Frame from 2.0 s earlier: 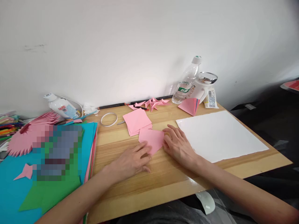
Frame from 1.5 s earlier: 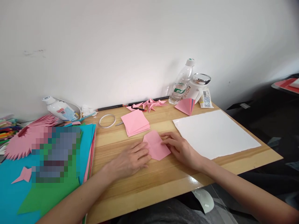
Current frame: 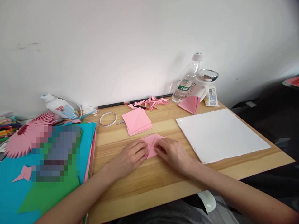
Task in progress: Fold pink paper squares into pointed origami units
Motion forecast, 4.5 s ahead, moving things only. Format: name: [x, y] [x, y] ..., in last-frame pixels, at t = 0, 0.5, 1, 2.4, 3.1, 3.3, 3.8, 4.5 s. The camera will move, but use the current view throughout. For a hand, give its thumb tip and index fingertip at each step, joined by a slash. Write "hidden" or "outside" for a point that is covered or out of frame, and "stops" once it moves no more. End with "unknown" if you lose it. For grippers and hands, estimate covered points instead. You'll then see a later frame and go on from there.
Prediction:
left hand: [147, 156]/[149, 154] [149, 157]/[152, 155] [146, 159]/[150, 156] [145, 162]/[147, 161] [145, 164]/[148, 160] [144, 163]/[149, 158] [146, 166]/[148, 160] [147, 168]/[152, 158]
right hand: [159, 148]/[157, 150] [161, 154]/[155, 153] [160, 169]/[150, 155] [160, 169]/[150, 156] [160, 169]/[149, 156] [159, 169]/[150, 155] [160, 167]/[149, 155] [160, 164]/[151, 156]

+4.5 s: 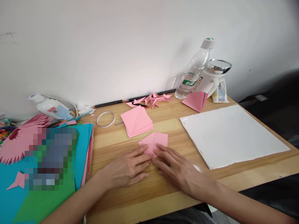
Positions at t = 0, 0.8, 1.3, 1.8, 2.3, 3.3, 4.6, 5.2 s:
pink origami paper: [153, 144] [154, 146] [154, 147] [153, 155] [150, 153] [150, 151] stops
left hand: [148, 175]/[154, 163] [147, 172]/[152, 166] [149, 175]/[149, 169] [145, 164]/[149, 162] [147, 168]/[149, 164] [145, 169]/[148, 167] [144, 176]/[152, 169] [145, 176]/[150, 171]
right hand: [162, 169]/[153, 161] [173, 158]/[163, 152] [175, 148]/[169, 149] [171, 171]/[161, 168] [156, 156]/[159, 158] [161, 184]/[152, 162] [164, 189]/[151, 164] [163, 188]/[151, 163]

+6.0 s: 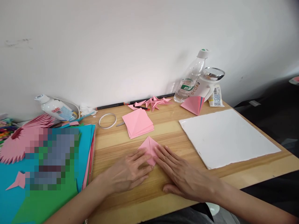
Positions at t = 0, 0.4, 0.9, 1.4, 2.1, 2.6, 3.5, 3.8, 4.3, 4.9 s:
pink origami paper: [149, 150] [150, 151] [151, 150] [150, 151] [151, 150] [151, 151] [155, 156] [154, 160] [154, 156] [152, 153]
left hand: [148, 175]/[151, 170] [147, 175]/[152, 169] [151, 174]/[154, 166] [151, 175]/[155, 165] [150, 177]/[154, 168] [150, 177]/[153, 169] [151, 176]/[155, 171] [144, 163]/[147, 159] [141, 163]/[148, 158] [141, 165]/[146, 160]
right hand: [164, 187]/[154, 158] [166, 183]/[158, 161] [164, 173]/[157, 161] [158, 159]/[160, 159] [163, 153]/[163, 154] [170, 144]/[168, 147] [157, 150]/[155, 144] [154, 150]/[150, 148] [168, 175]/[158, 170] [157, 169]/[155, 168]

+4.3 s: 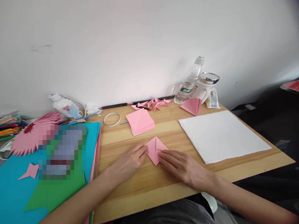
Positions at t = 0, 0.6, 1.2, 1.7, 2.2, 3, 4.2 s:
left hand: [144, 156]/[150, 152] [144, 158]/[148, 155] [152, 163]/[154, 162] [151, 162]/[152, 161] [148, 160]/[155, 156] [152, 157]/[154, 153] [152, 157]/[155, 148]
right hand: [168, 166]/[160, 163] [159, 162]/[157, 161] [162, 156]/[157, 157] [160, 158]/[158, 158] [158, 151]/[159, 154] [156, 150]/[158, 151] [155, 150]/[157, 151]

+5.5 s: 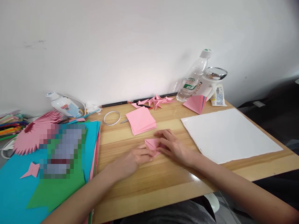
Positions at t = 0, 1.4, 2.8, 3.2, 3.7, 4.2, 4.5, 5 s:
pink origami paper: [152, 147] [154, 145] [152, 147] [151, 148] [151, 149] [152, 148] [155, 155] [154, 158]
left hand: [149, 159]/[160, 163] [149, 159]/[160, 161] [149, 161]/[161, 164] [148, 174]/[152, 162] [148, 157]/[149, 158] [147, 158]/[147, 142] [144, 153]/[146, 153] [144, 151]/[148, 148]
right hand: [159, 148]/[160, 150] [159, 149]/[158, 149] [156, 154]/[156, 153] [156, 149]/[156, 148] [157, 148]/[155, 146] [155, 144]/[153, 145] [156, 149]/[147, 140] [154, 150]/[150, 151]

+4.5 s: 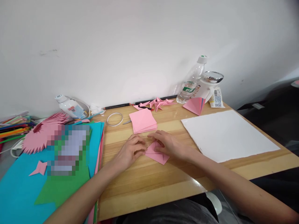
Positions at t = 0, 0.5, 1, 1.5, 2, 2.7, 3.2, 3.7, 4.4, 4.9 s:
pink origami paper: [157, 154] [156, 156] [156, 155] [155, 156] [153, 151] [154, 149] [154, 149] [154, 149] [152, 149] [151, 149]
left hand: [146, 152]/[148, 152] [147, 149]/[150, 147] [145, 148]/[151, 148] [145, 150]/[149, 151] [147, 153]/[149, 152] [148, 152]/[152, 153] [148, 154]/[152, 150] [146, 151]/[153, 142] [147, 164]/[152, 155] [138, 148]/[138, 138]
right hand: [158, 148]/[149, 139] [156, 149]/[152, 150] [159, 148]/[154, 152] [166, 163]/[154, 154] [164, 156]/[152, 146] [164, 154]/[154, 148] [165, 153]/[154, 148] [163, 153]/[154, 148] stops

